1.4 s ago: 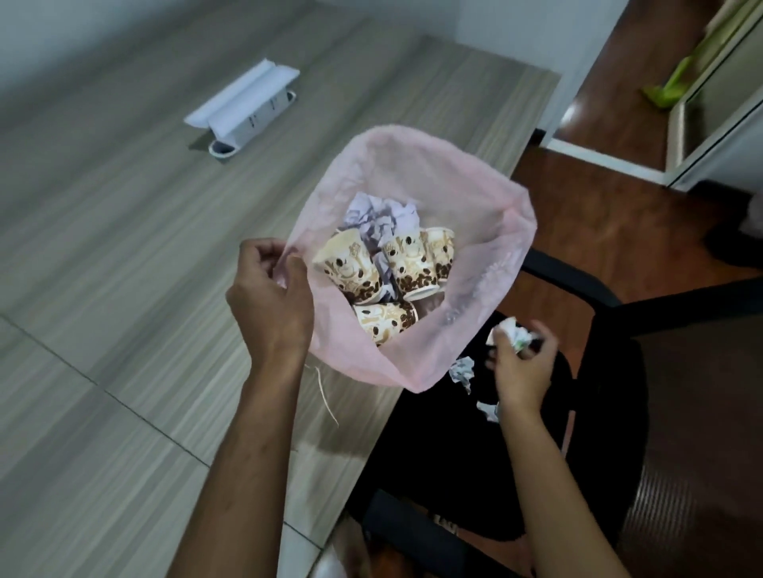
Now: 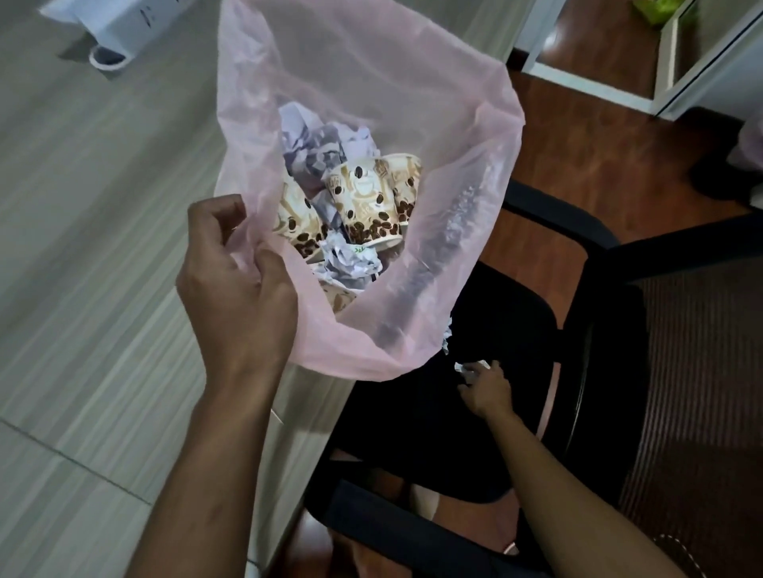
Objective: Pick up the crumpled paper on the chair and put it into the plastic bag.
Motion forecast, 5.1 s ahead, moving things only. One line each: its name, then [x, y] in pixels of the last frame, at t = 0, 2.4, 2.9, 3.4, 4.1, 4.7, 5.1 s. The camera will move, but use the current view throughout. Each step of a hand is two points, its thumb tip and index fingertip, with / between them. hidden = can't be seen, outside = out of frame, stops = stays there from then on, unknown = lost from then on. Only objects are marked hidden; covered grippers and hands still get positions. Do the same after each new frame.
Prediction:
pink plastic bag: [370, 197] [367, 180] [346, 181] [334, 171] [335, 181] stops
black office chair: [560, 387] [560, 387] [560, 387] [560, 387] [560, 387] [561, 382] [547, 369]
crumpled white paper: [471, 369] [314, 169] [314, 169] hidden hidden hidden hidden
crumpled white paper: [446, 338] hidden [524, 211] [323, 125] hidden hidden hidden
left hand: [257, 235]/[246, 210] [262, 170]/[254, 165] [160, 145]/[156, 117] [151, 79]/[106, 35] outside outside outside

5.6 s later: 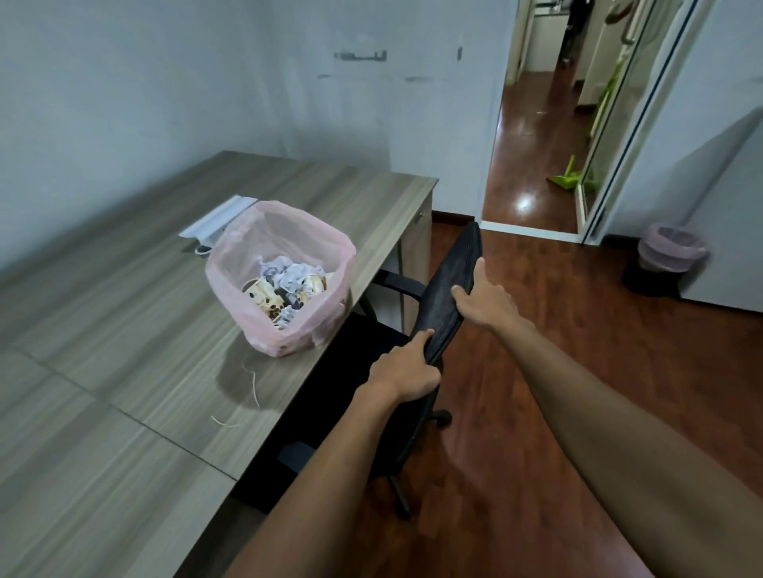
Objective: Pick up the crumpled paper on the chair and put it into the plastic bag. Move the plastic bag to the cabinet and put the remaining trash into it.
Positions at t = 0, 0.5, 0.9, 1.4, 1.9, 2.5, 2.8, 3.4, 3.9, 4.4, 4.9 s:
pink plastic bag: [281, 278] [281, 278] [281, 278] [280, 273] [350, 192] [633, 106] [741, 143] outside outside outside outside
black office chair: [399, 364] [394, 339] [380, 361] [412, 346] [412, 346] hidden hidden hidden hidden hidden hidden
left hand: [429, 377]/[434, 326] [400, 353]/[410, 306] [379, 305]/[355, 283] [236, 250]/[209, 246] [296, 135]/[295, 139] [563, 43]/[559, 47] [692, 75]/[695, 76] outside outside outside outside
right hand: [457, 285]/[484, 255] [428, 268]/[454, 239] [394, 258]/[415, 241] [339, 268]/[345, 276] [421, 144]/[417, 152] [755, 39]/[755, 44] outside outside outside outside outside

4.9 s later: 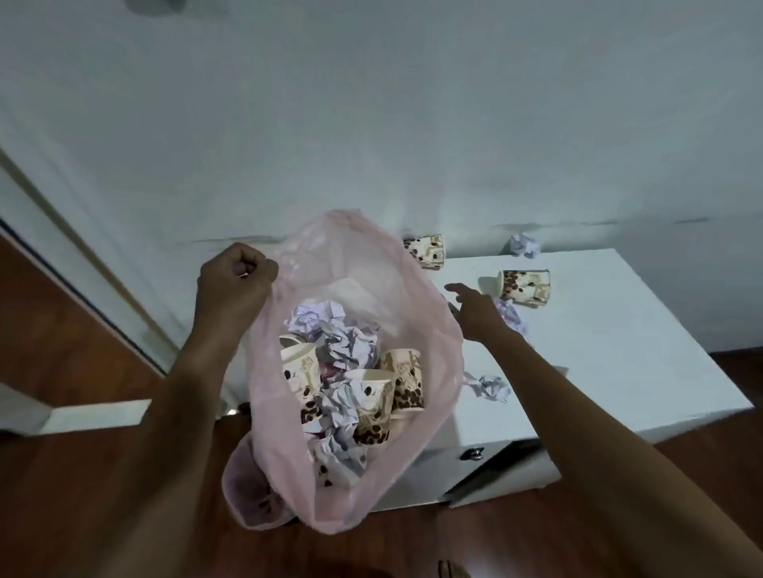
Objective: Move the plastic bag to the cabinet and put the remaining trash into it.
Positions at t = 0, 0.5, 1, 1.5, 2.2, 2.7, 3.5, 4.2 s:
pink plastic bag: [352, 369] [377, 366] [391, 371] [397, 363] [403, 333] [389, 326] [387, 343] [390, 278]
coffee-bean print paper cup: hidden [436, 228] [411, 324] [411, 324] [411, 324] [411, 324] hidden hidden
coffee-bean print paper cup: [424, 250] [424, 250] [424, 250] [424, 250] [424, 250] [417, 253] [369, 285] [361, 288]
left hand: [267, 268]/[271, 272] [269, 291]/[271, 290] [255, 267]/[252, 263] [261, 246]/[260, 240] [308, 209]/[304, 196] [288, 196]/[289, 187] [294, 222]/[284, 204] [267, 198]/[278, 182]
right hand: [440, 316]/[448, 290] [445, 232]/[455, 212] [441, 210]/[441, 217] [417, 296]/[418, 304] [448, 204]/[446, 207] [430, 270]/[426, 239] [376, 312]/[363, 241] [455, 201]/[448, 196]

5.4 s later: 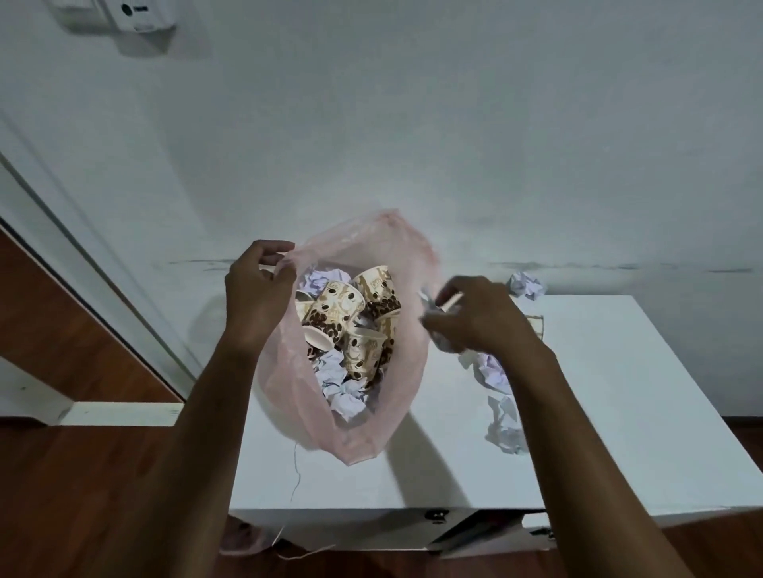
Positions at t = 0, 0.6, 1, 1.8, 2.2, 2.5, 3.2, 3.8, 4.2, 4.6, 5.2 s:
pink plastic bag: [349, 337] [372, 340] [391, 350] [373, 347] [386, 341] [405, 343] [399, 354] [397, 334] [425, 327] [400, 333] [424, 323]
crumpled white paper: [439, 317] [380, 323] hidden hidden hidden hidden hidden hidden hidden hidden hidden
crumpled white paper: [507, 425] [507, 425] [507, 422] [364, 300] [358, 292] hidden hidden hidden hidden hidden hidden
crumpled white paper: [492, 372] [492, 372] [492, 372] [492, 372] [492, 372] [495, 356] [422, 275] [366, 290] hidden hidden hidden
coffee-bean print paper cup: [535, 327] [535, 327] [535, 327] [535, 327] [535, 327] [535, 327] [535, 327] [535, 327] [520, 330] [450, 261] [393, 260]
left hand: [288, 262]/[292, 243] [330, 276]/[335, 259] [382, 283]/[386, 274] [298, 265]/[306, 247] [337, 266]/[345, 251] [363, 265]/[367, 250] [320, 270]/[322, 254] [343, 252]/[348, 238] [379, 242]/[382, 229] [327, 241]/[332, 224] [378, 246]/[387, 232]
right hand: [425, 318]/[434, 308] [455, 326]/[464, 333] [493, 434]/[507, 403] [349, 268]/[358, 263] [475, 300]/[474, 290] [479, 362]/[493, 346] [411, 293]/[420, 268] [468, 275]/[458, 259] [521, 359]/[535, 324] [449, 293]/[467, 245] [487, 257]/[487, 253]

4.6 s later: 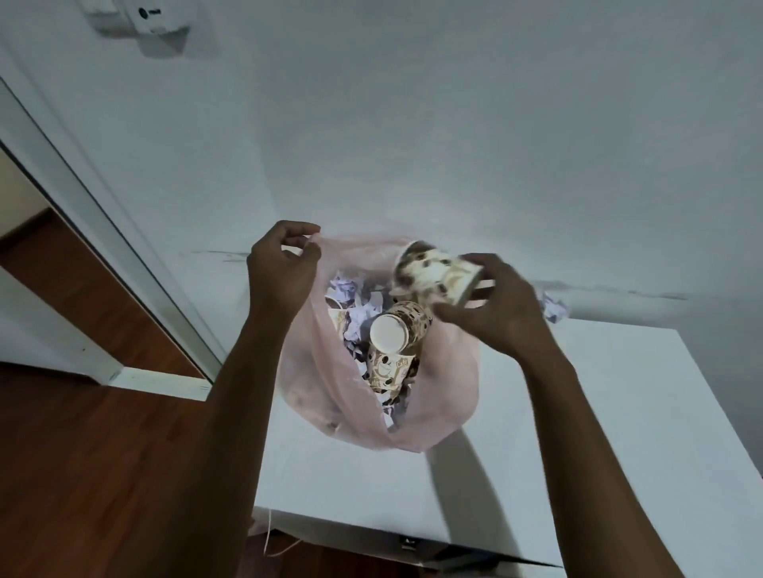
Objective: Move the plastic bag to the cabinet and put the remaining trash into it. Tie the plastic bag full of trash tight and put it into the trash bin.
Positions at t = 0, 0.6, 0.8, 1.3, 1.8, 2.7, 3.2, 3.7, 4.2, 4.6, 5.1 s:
pink plastic bag: [379, 346] [408, 338] [422, 336] [422, 332] [399, 338] [391, 297] [402, 251] [403, 277] [413, 309] [426, 321] [416, 330]
coffee-bean print paper cup: [438, 275] [382, 269] [382, 269] [382, 269] [382, 269] hidden hidden hidden hidden hidden hidden
crumpled white paper: [553, 309] [553, 309] [542, 293] [528, 311] [370, 314] hidden hidden hidden hidden hidden hidden
left hand: [312, 244]/[317, 228] [367, 253]/[377, 238] [390, 254]/[398, 241] [381, 251]/[389, 236] [327, 242]/[335, 226] [260, 194]/[265, 168] [224, 164]/[220, 147] [225, 204]/[220, 200] [303, 280]/[303, 241] [326, 243]/[345, 244] [297, 251]/[333, 248]
right hand: [433, 309]/[462, 259] [490, 273]/[492, 268] [528, 296]/[544, 279] [528, 311]/[537, 313] [376, 325]/[368, 299] [520, 231]/[524, 239] [602, 159]/[596, 158] [605, 219]/[625, 220] [568, 232]/[556, 234] [501, 327]/[507, 272] [537, 252]/[529, 245]

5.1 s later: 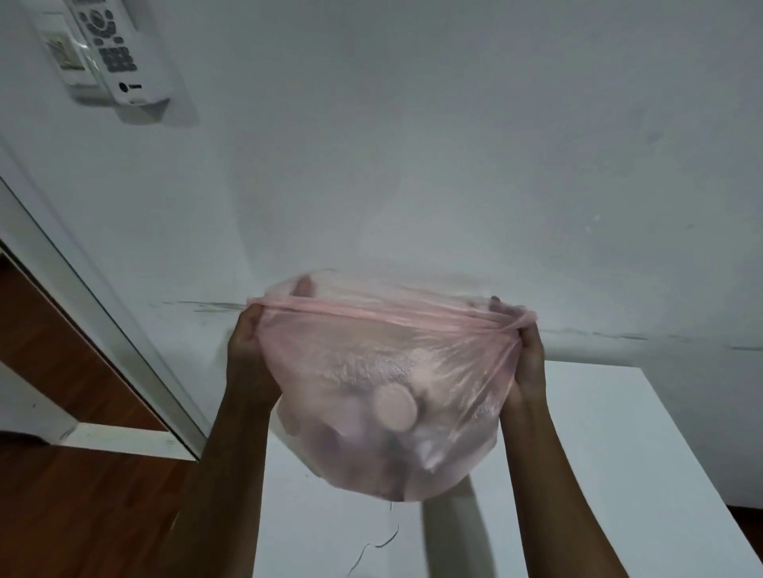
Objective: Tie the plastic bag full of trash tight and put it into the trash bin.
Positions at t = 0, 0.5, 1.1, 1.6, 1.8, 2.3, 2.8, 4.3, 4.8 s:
pink plastic bag: [391, 387] [392, 422] [386, 483] [382, 489] [383, 486] [379, 492] [364, 488] [381, 422] [365, 421]
left hand: [270, 310]/[306, 309] [315, 303]/[324, 338] [363, 359]/[357, 361] [393, 387]/[389, 394] [391, 383]/[400, 385] [392, 404]/[399, 401] [378, 410]/[379, 405] [324, 362]/[328, 384] [313, 378]/[313, 368]
right hand: [504, 306]/[495, 300] [463, 315]/[479, 336] [374, 390]/[390, 403] [400, 380]/[390, 387] [390, 387]/[383, 390] [388, 383]/[373, 388] [393, 387]/[374, 376] [443, 412]/[439, 408] [415, 400]/[424, 373]

